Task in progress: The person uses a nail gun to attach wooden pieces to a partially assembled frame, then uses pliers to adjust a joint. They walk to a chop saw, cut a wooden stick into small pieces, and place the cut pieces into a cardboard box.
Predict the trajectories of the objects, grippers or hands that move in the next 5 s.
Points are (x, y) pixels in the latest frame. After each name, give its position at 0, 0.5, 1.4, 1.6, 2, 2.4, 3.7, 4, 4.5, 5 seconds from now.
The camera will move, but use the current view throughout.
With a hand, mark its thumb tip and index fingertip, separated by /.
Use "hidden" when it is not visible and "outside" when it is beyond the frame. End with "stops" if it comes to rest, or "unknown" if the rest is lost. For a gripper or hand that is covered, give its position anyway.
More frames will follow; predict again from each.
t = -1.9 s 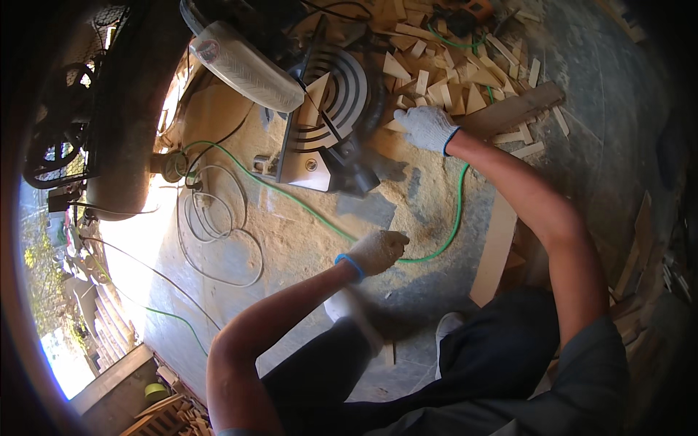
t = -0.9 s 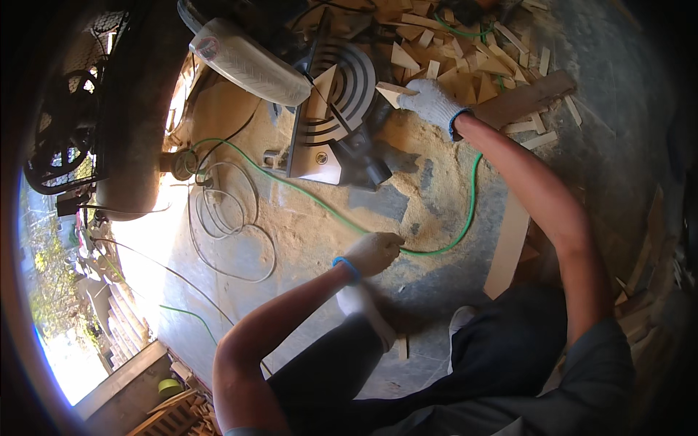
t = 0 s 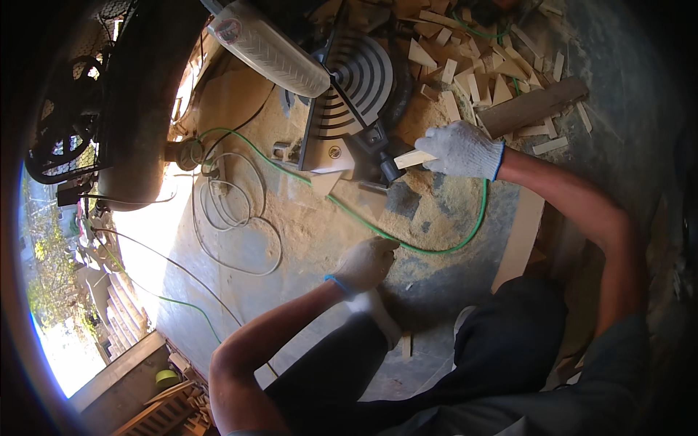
dark brown wooden plank: (532, 107) (532, 107) (532, 107) (532, 107) (532, 107) (532, 107) (605, 97) (613, 108) stops
triangular wood block: (412, 159) (425, 49) (424, 97) (418, 94) (423, 164) (556, 238) hidden hidden hidden hidden
triangular wood block: (325, 183) (368, 192) stops
triangular wood block: hidden (417, 207) (431, 182) (402, 134) (408, 139) (551, 197) hidden hidden hidden hidden
triangular wood block: (421, 54) (418, 60) (412, 71) (407, 61) (420, 114) (566, 203) hidden hidden hidden hidden
triangular wood block: hidden hidden hidden hidden hidden hidden (503, 91) (493, 95) (477, 100) (482, 169)
left hand: (388, 252)/(396, 245) (413, 215)/(417, 196) (430, 189)/(433, 163) (407, 142)/(408, 122) (385, 131)/(407, 116) (525, 182)/(543, 173) (504, 146)/(502, 138) (463, 139)/(465, 129) (469, 142)/(473, 134) (467, 127)/(481, 129)
right hand: (427, 161)/(429, 144) (430, 54)/(437, 52) (415, 80)/(416, 84) (417, 85)/(414, 83) (431, 126)/(430, 133) (564, 217)/(560, 208) (575, 82)/(583, 84) (492, 90)/(503, 84) (484, 127)/(493, 119) (510, 83)/(506, 64)

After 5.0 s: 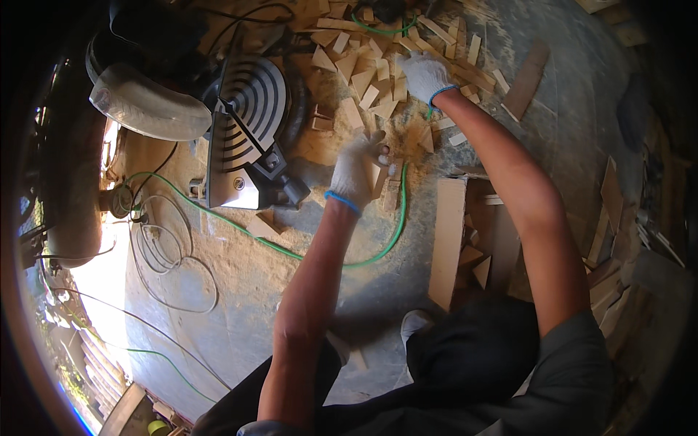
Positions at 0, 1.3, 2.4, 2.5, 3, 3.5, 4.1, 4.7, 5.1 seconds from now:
cardboard box: (474, 240) (472, 240) (342, 238) stops
handful of small wood blocks: hidden hidden hidden hidden (338, 70) (357, 147) (363, 211) stops
triangular wood block: (323, 59) (323, 59) (323, 59) (323, 59) (323, 59) (323, 59) (312, 68) (338, 181) hidden
left hand: (360, 135)/(377, 133) (458, 219)/(451, 196) (305, 229)/(300, 211) (309, 227)/(304, 210) (311, 227)/(308, 211) (312, 226)/(304, 212) (308, 228)/(307, 214) (314, 232)/(311, 210) (309, 231)/(307, 213)
right hand: (406, 78)/(401, 59) (498, 230)/(490, 209) (356, 92)/(336, 69) (351, 86)/(328, 67) (348, 90)/(335, 80) (356, 169)/(343, 116) (322, 79)/(330, 75) (365, 157)/(360, 156) (365, 56)/(375, 39)

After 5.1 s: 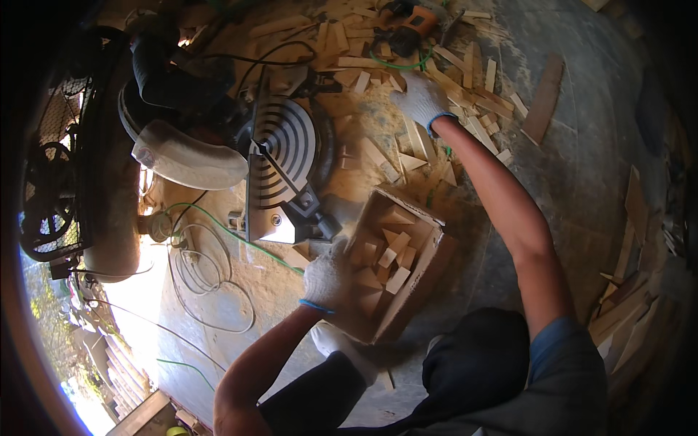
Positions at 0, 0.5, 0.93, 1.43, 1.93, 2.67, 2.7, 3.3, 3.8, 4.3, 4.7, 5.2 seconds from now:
cardboard box: (384, 265) (386, 265) (400, 259) (389, 264) (383, 267) (254, 327) (252, 329) (265, 358) (260, 342) (259, 330) (246, 322) (251, 320)
triangular wood block: (302, 252) (302, 252) (302, 252) (302, 252) (302, 252) (302, 252) (302, 252) (346, 206) (384, 169) hidden hidden hidden
left hand: (348, 259)/(346, 242) (349, 261)/(348, 253) (355, 260)/(355, 251) (351, 261)/(349, 246) (342, 258)/(340, 242) (225, 341)/(221, 339) (224, 346)/(222, 345) (249, 380)/(252, 376) (241, 364)/(246, 364) (239, 354)/(243, 350) (232, 345)/(235, 339) (234, 339)/(237, 333)
right hand: (396, 90)/(404, 72) (335, 117)/(339, 101) (306, 71)/(308, 67) (365, 140)/(367, 125) (437, 153)/(432, 158) (416, 152)/(412, 134) (408, 167)/(403, 149) (305, 257)/(300, 250) (395, 180)/(393, 165) (397, 163)/(395, 151) (327, 325)/(324, 320) (355, 248)/(358, 241)

